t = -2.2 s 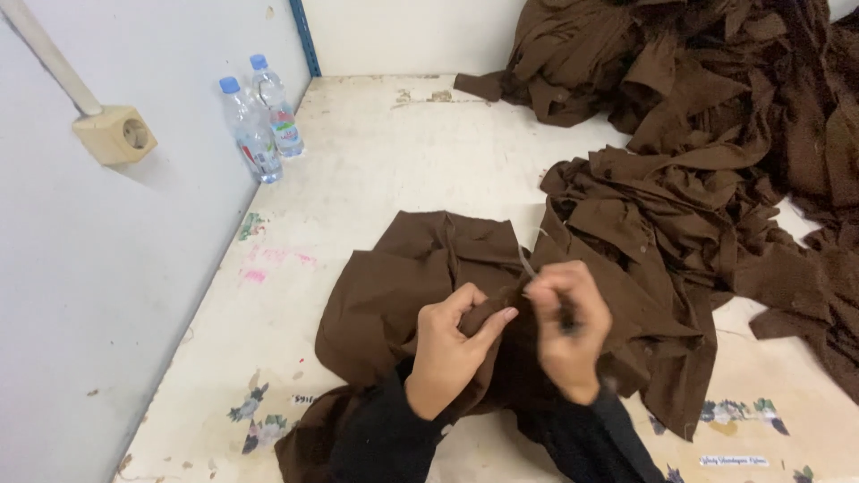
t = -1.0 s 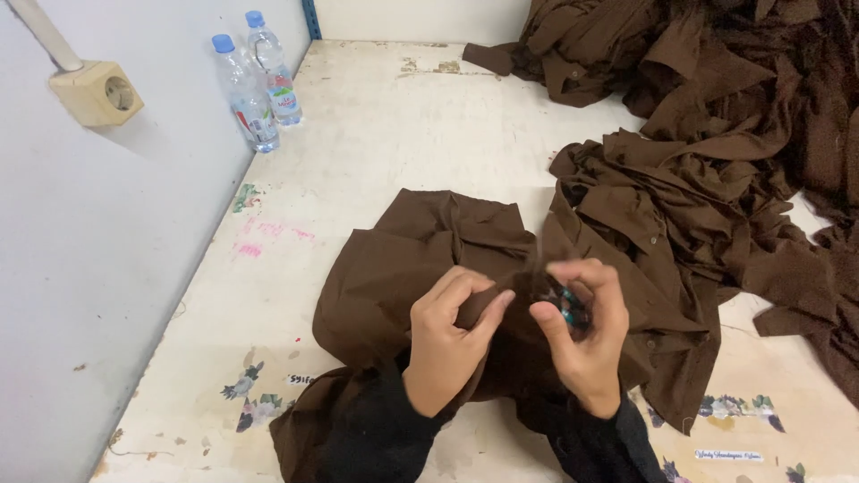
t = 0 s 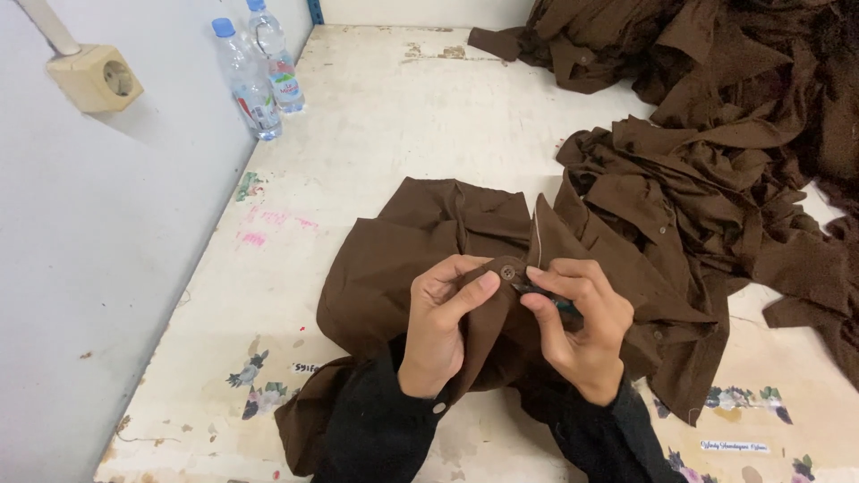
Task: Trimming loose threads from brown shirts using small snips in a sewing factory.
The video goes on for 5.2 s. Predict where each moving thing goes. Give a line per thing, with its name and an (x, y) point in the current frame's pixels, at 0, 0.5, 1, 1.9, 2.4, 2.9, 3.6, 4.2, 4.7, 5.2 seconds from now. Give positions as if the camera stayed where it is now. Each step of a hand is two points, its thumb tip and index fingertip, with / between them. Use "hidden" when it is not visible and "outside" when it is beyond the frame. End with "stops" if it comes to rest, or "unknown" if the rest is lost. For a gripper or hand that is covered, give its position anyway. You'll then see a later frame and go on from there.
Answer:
small black and teal thread snips: (553, 301) (559, 297) (589, 296) (613, 324) (546, 293) (577, 294) (662, 307) (571, 281) (544, 289) (550, 290)
left hand: (495, 276)/(500, 272) (511, 283)/(516, 278) (497, 272)/(498, 283) (486, 270)/(481, 284) (475, 263)/(469, 278) (492, 275)/(482, 292) (475, 261)/(461, 280) (458, 257)/(443, 284) stops
right hand: (528, 291)/(534, 275) (536, 287)/(540, 274) (552, 294)/(589, 266) (571, 297)/(563, 325) (521, 287)/(535, 263) (536, 296)/(584, 257) (614, 293)/(615, 283) (540, 280)/(562, 254) (518, 276)/(528, 264) (522, 270)/(523, 266)

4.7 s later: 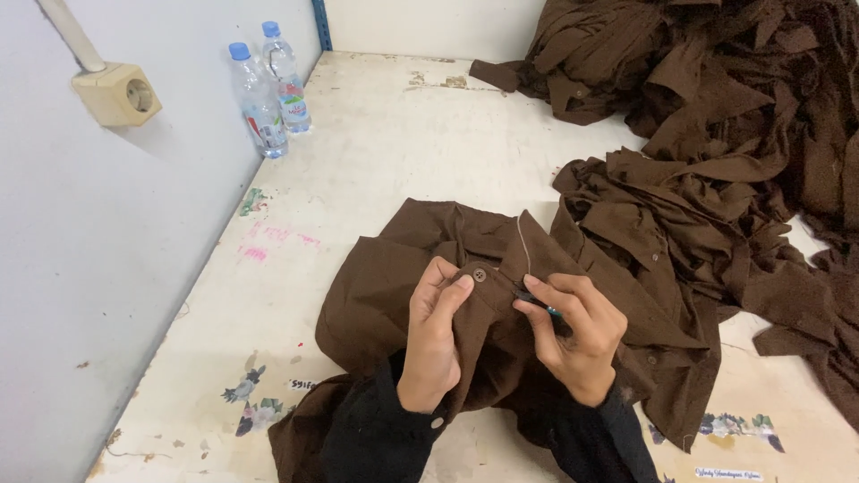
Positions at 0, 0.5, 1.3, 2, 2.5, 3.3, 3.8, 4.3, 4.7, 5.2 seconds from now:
small black and teal thread snips: (545, 307) (551, 308) (546, 309) (545, 308) (558, 327) (579, 314) (576, 317) (578, 315) (585, 311) (576, 317)
left hand: (467, 276)/(454, 301) (469, 277)/(449, 302) (468, 278)/(458, 291) (468, 278)/(457, 290) (475, 276)/(467, 289) (516, 289)/(519, 291) (532, 313)/(530, 320) (529, 311)/(527, 318) (535, 322)/(532, 328) (529, 315)/(527, 321)
right hand: (520, 294)/(530, 283) (524, 289)/(525, 284) (519, 294)/(524, 281) (519, 294)/(524, 276) (504, 330)/(549, 281) (532, 288)/(526, 285) (535, 297)/(530, 306) (539, 302)/(530, 298) (549, 292)/(542, 300) (536, 298)/(529, 305)

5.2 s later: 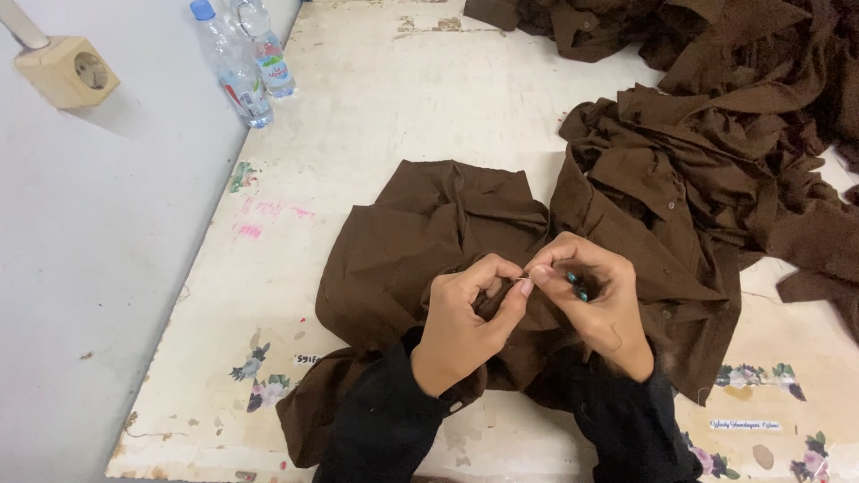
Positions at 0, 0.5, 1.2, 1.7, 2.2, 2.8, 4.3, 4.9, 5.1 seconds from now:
small black and teal thread snips: (577, 284) (589, 283) (578, 283) (589, 281) (694, 235) (594, 277) (574, 276) (595, 270) (669, 287)
left hand: (525, 286)/(524, 292) (522, 283)/(521, 293) (521, 276)/(521, 293) (530, 276)/(533, 293) (523, 282)/(517, 303) (541, 281)/(518, 305) (519, 287)/(534, 216) (503, 269)/(466, 193) (497, 267)/(448, 191)
right hand: (533, 266)/(526, 274) (537, 269)/(533, 269) (531, 272)/(523, 267) (546, 255)/(542, 268) (679, 206)/(676, 217) (544, 254)/(536, 270) (528, 260)/(516, 262) (561, 233)/(545, 252) (630, 269)/(607, 289)

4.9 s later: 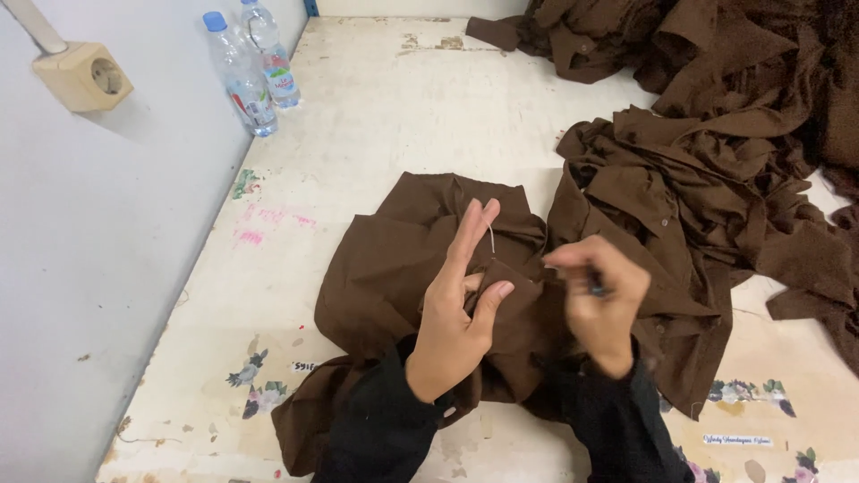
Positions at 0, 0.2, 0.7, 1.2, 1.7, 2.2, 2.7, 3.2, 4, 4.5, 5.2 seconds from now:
brown button-up shirt: (450, 286) (450, 287) (456, 288) (453, 287) (450, 290) (453, 289) (461, 288) (453, 283) (452, 279) (461, 290) (363, 419)
small black and teal thread snips: (595, 282) (665, 299) (557, 289) (544, 284) (577, 294) (597, 284) (615, 271) (609, 250) (544, 285) (594, 303) outside
left hand: (507, 279)/(473, 205) (501, 277)/(456, 203) (497, 276)/(436, 203) (498, 275)/(433, 202) (494, 274)/(447, 211) (386, 231)/(338, 191) (425, 238)/(445, 277) (503, 275)/(491, 275) (497, 272)/(501, 276) (457, 258)/(455, 257) outside/(334, 473)
right hand: (562, 246)/(546, 264) (628, 281)/(606, 301) (530, 282)/(531, 267) (527, 277)/(526, 271) (528, 283)/(534, 284) (558, 269)/(560, 278) (576, 252)/(578, 258) (569, 223)/(580, 221) (519, 272)/(519, 263) (532, 280)/(543, 283) outside

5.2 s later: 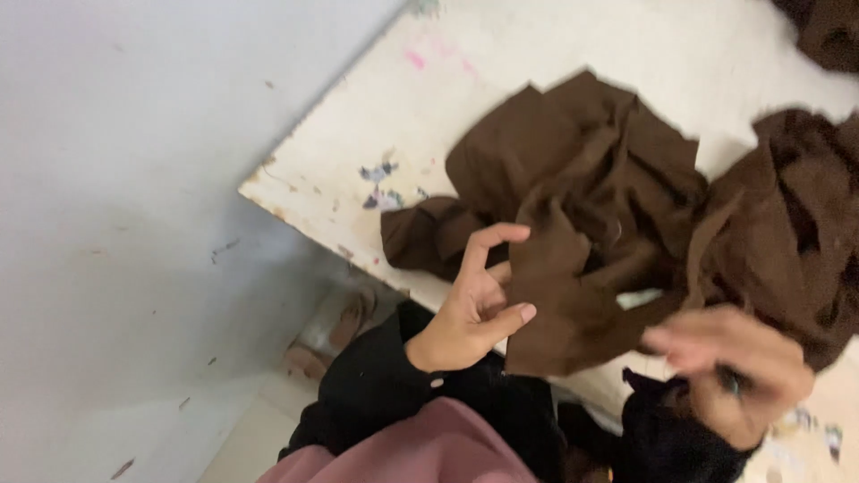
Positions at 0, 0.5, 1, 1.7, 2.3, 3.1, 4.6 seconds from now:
brown button-up shirt: (577, 208) (576, 211) (590, 216) (600, 220) (605, 218) (610, 226) (606, 230)
small black and teal thread snips: (730, 381) (612, 398) (572, 368) (548, 428) (558, 427) (569, 429) (560, 432)
left hand: (532, 305)/(526, 239) (510, 323)/(529, 253) (527, 321)/(555, 261) (563, 330)/(558, 233) (569, 325)/(541, 228) (529, 374)/(545, 367) (512, 332)/(507, 358)
right hand: (687, 359)/(667, 364) (562, 376)/(561, 389) (558, 305)/(552, 314) (529, 370)/(526, 366) (532, 374)/(554, 361) (550, 373)/(557, 364) (545, 382)/(547, 371)

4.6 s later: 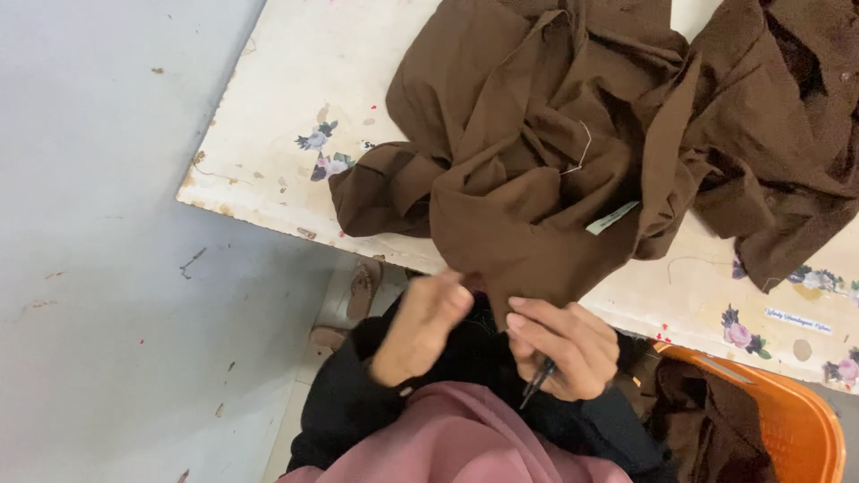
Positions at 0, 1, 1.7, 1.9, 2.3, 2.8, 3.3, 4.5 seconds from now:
brown button-up shirt: (548, 145) (541, 171) (523, 181) (523, 182) (523, 183) (523, 183) (527, 180) (518, 164)
small black and teal thread snips: (538, 380) (541, 338) (532, 319) (524, 318) (516, 319) (511, 312) (529, 335) (607, 281)
left hand: (466, 288)/(478, 312) (473, 323)/(483, 247) (443, 351)/(449, 248) (443, 348)/(445, 247) (445, 354)/(449, 250) (455, 353)/(459, 272) (447, 341)/(451, 249) (458, 290)/(469, 260)
right hand: (515, 331)/(515, 319) (501, 288)/(511, 279) (515, 316)/(536, 292) (500, 320)/(518, 304) (496, 304)/(497, 312) (490, 293)/(483, 303) (470, 328)/(498, 287) (577, 248)/(582, 232)

